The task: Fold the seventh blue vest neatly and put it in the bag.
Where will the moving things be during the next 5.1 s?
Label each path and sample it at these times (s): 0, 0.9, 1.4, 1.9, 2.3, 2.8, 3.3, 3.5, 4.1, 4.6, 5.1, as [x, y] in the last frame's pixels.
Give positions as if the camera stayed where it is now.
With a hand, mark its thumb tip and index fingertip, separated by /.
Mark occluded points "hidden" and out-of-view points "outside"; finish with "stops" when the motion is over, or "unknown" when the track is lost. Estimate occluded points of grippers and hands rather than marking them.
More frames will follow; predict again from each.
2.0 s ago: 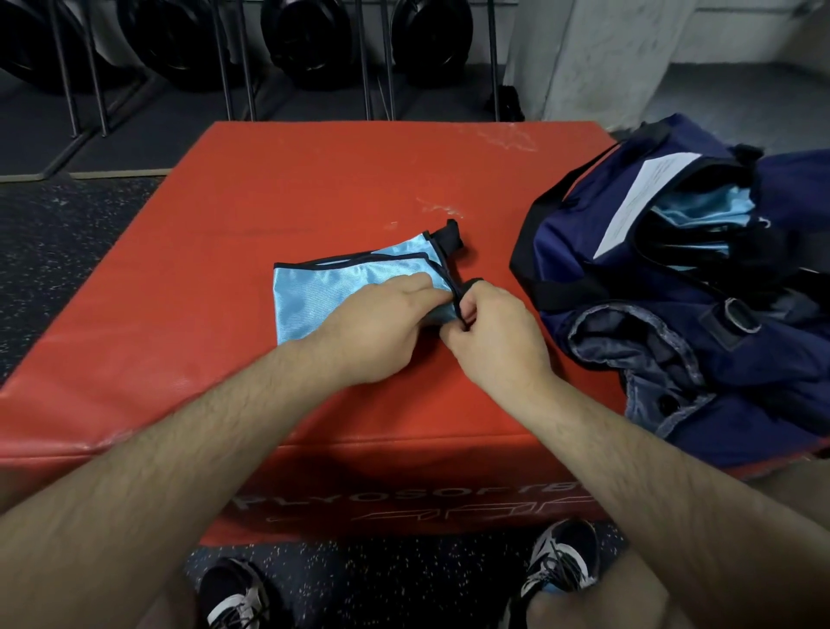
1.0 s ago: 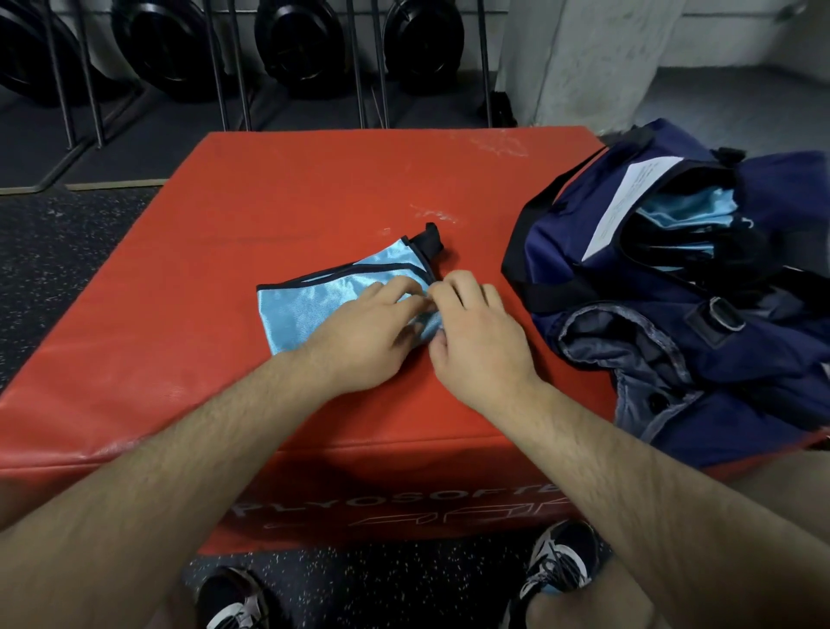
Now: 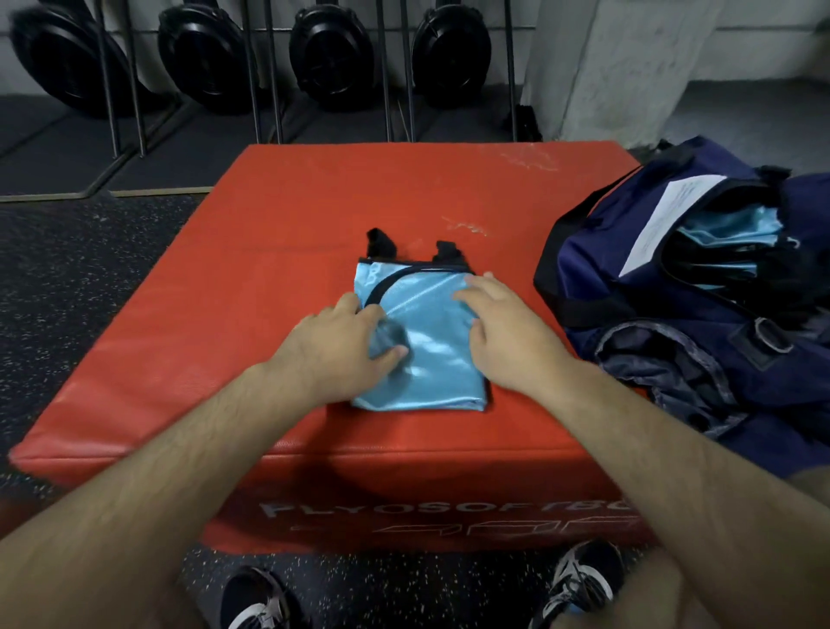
light blue vest with black trim: [421, 331] [419, 326] [426, 343] [442, 339] [439, 339] [425, 336] [422, 335] [420, 338] [442, 340] [437, 293] [455, 260]
left hand: [405, 349]/[382, 317] [421, 387]/[411, 366] [385, 323]/[366, 336] [442, 337]/[431, 295] [439, 330]/[428, 289] [421, 338]/[414, 288] [405, 321]/[397, 286] [400, 314]/[375, 279] [413, 300]/[376, 260] [434, 299]/[420, 277] [445, 257]/[430, 226]
right hand: [480, 325]/[455, 295] [467, 370]/[462, 366] [468, 318]/[483, 332] [467, 300]/[479, 300] [443, 312]/[440, 282] [436, 339]/[436, 294] [435, 319]/[430, 273] [428, 315]/[421, 269] [431, 306]/[441, 306] [446, 280]/[440, 257] [467, 257]/[556, 142]

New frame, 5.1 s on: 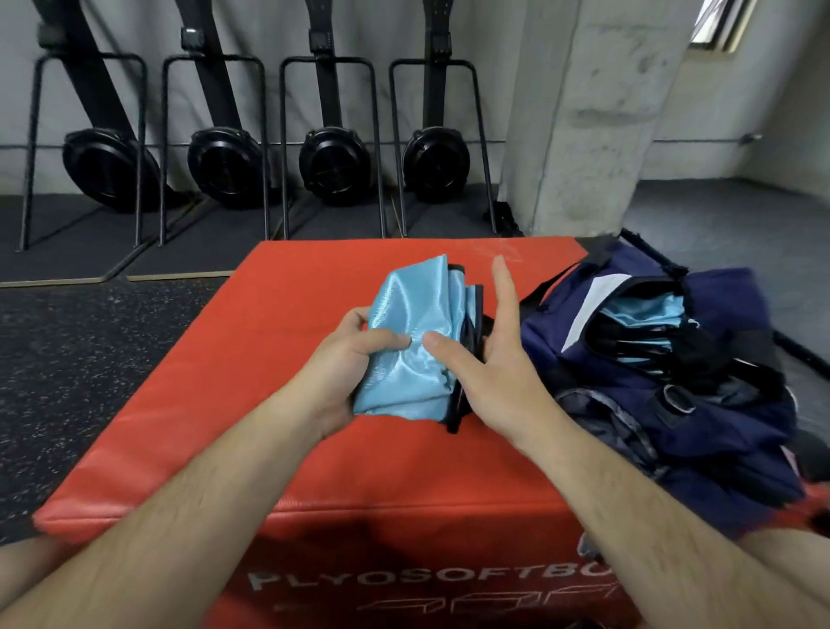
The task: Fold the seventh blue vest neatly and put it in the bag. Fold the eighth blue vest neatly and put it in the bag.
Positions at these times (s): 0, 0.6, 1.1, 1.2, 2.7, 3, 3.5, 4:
light blue vest with black trim: [418, 342] [550, 318] [723, 340] [726, 331] [685, 301] hidden hidden hidden
navy duffel bag: [659, 370] [659, 370] [626, 380] [631, 378] [645, 358] [641, 344] stops
left hand: [411, 340]/[401, 317] [526, 330]/[509, 284] [596, 331]/[595, 328] [589, 302]/[597, 299] [623, 252]/[628, 244] [633, 256]/[632, 263] [201, 314]/[202, 328] outside
right hand: [423, 341]/[482, 263] [533, 329]/[565, 274] [723, 341]/[756, 315] [719, 333]/[750, 303] [639, 267]/[633, 274] [656, 242]/[653, 258] [214, 300]/[228, 317] outside

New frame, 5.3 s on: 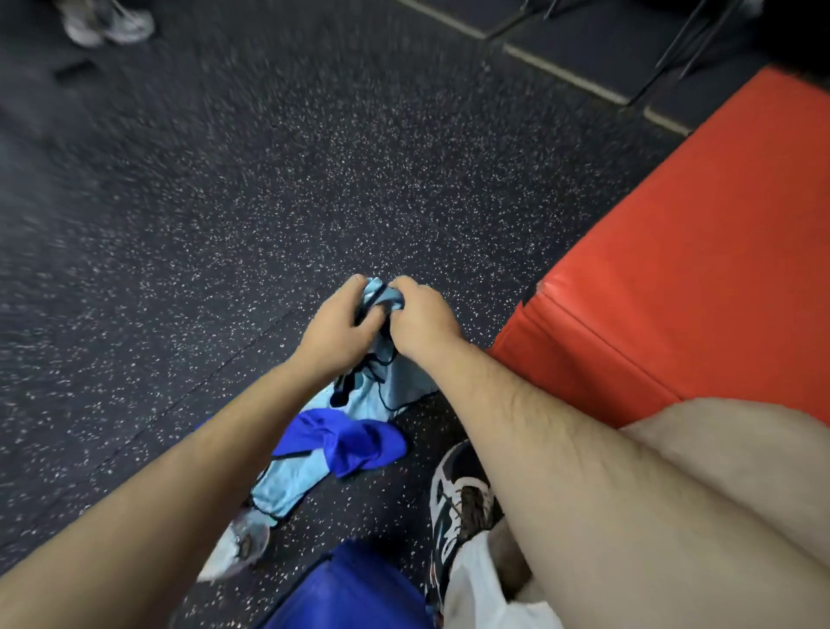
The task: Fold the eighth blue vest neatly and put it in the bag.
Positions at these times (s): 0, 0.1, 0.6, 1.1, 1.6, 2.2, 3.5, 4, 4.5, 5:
light blue vest with black trim: [385, 350] [392, 329] [723, 109] outside [826, 378] outside outside outside outside outside
left hand: [381, 306]/[368, 311] [401, 264]/[389, 254] outside outside outside outside outside outside outside outside
right hand: [402, 310]/[385, 293] [420, 266]/[404, 263] outside outside outside outside outside outside outside outside

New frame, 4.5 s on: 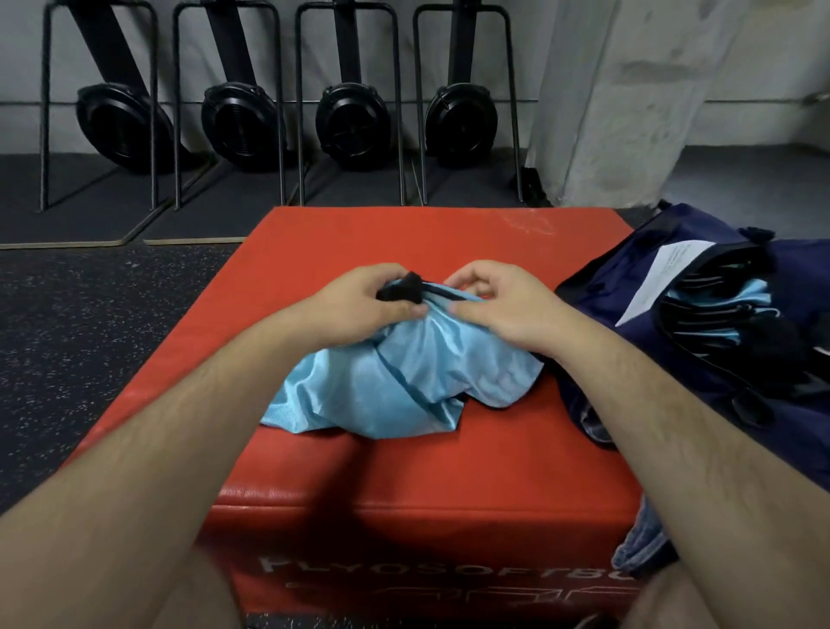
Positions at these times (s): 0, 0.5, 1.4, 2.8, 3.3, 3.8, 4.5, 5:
light blue vest with black trim: [402, 363] [377, 353] [390, 344] [429, 361] [427, 355] [424, 364] [427, 352] [428, 358]
left hand: [428, 307]/[420, 299] [369, 298]/[373, 251] [370, 325]/[383, 276] [360, 325]/[353, 305] [415, 306]/[402, 276] [424, 290]/[390, 287] [383, 283]/[368, 274] [402, 257]/[411, 267]
right hand: [446, 307]/[441, 293] [449, 282]/[462, 274] [489, 245]/[475, 236] [448, 288]/[437, 288] [452, 277]/[430, 265] [429, 309]/[414, 249] [438, 269]/[416, 270] [418, 249]/[426, 265]

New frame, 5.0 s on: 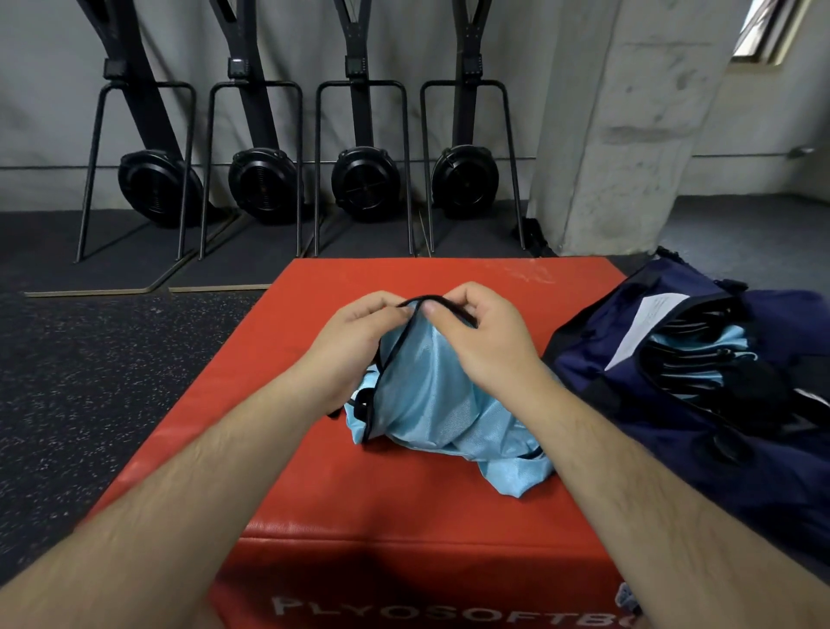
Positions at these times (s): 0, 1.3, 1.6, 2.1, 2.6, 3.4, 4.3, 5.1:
light blue vest with black trim: [434, 396] [420, 420] [423, 421] [441, 424] [449, 429] [457, 427] [403, 342] [388, 199]
left hand: [412, 308]/[420, 317] [348, 372]/[350, 385] [410, 374]/[393, 375] [488, 398]/[467, 421] [505, 434]/[498, 431] [469, 372]/[462, 373] [226, 213]/[208, 210] outside
right hand: [425, 302]/[432, 316] [431, 359]/[444, 380] [446, 390]/[457, 382] [476, 365]/[479, 339] [500, 391]/[486, 383] [471, 390]/[466, 375] [524, 217]/[526, 209] outside

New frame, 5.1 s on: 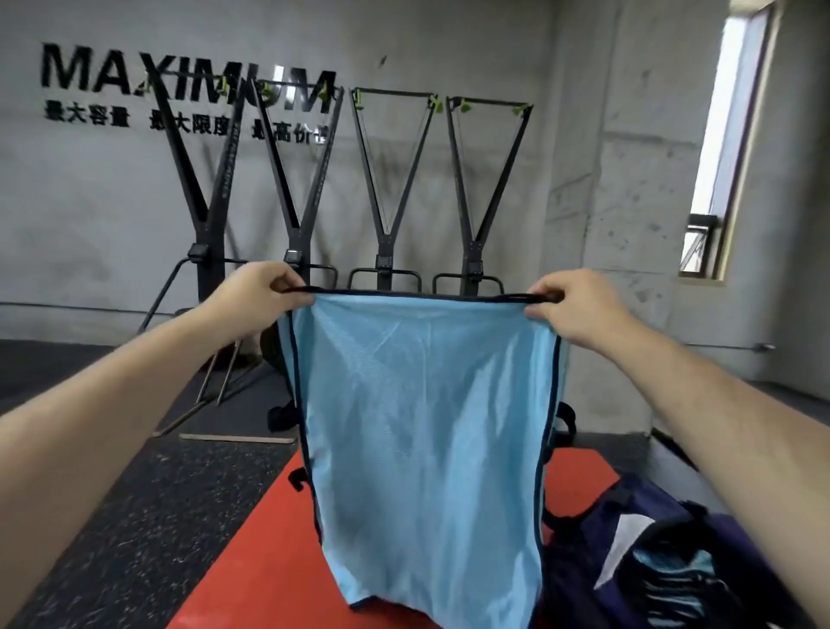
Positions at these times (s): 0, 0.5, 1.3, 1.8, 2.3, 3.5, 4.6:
light blue vest with black trim: [425, 447] [402, 438] [397, 552] [395, 553] [395, 514] [409, 490] [403, 399]
left hand: [316, 296]/[303, 295] [281, 278]/[294, 276] [316, 452]/[316, 460] [296, 450]/[308, 450] [342, 404]/[328, 399] [322, 387]/[301, 369] [303, 384]/[321, 367]
right hand: [526, 311]/[524, 305] [519, 299]/[520, 293] [499, 478]/[505, 477] [520, 463]/[498, 460] [491, 417]/[491, 421] [530, 389]/[536, 395] [506, 404]/[485, 382]

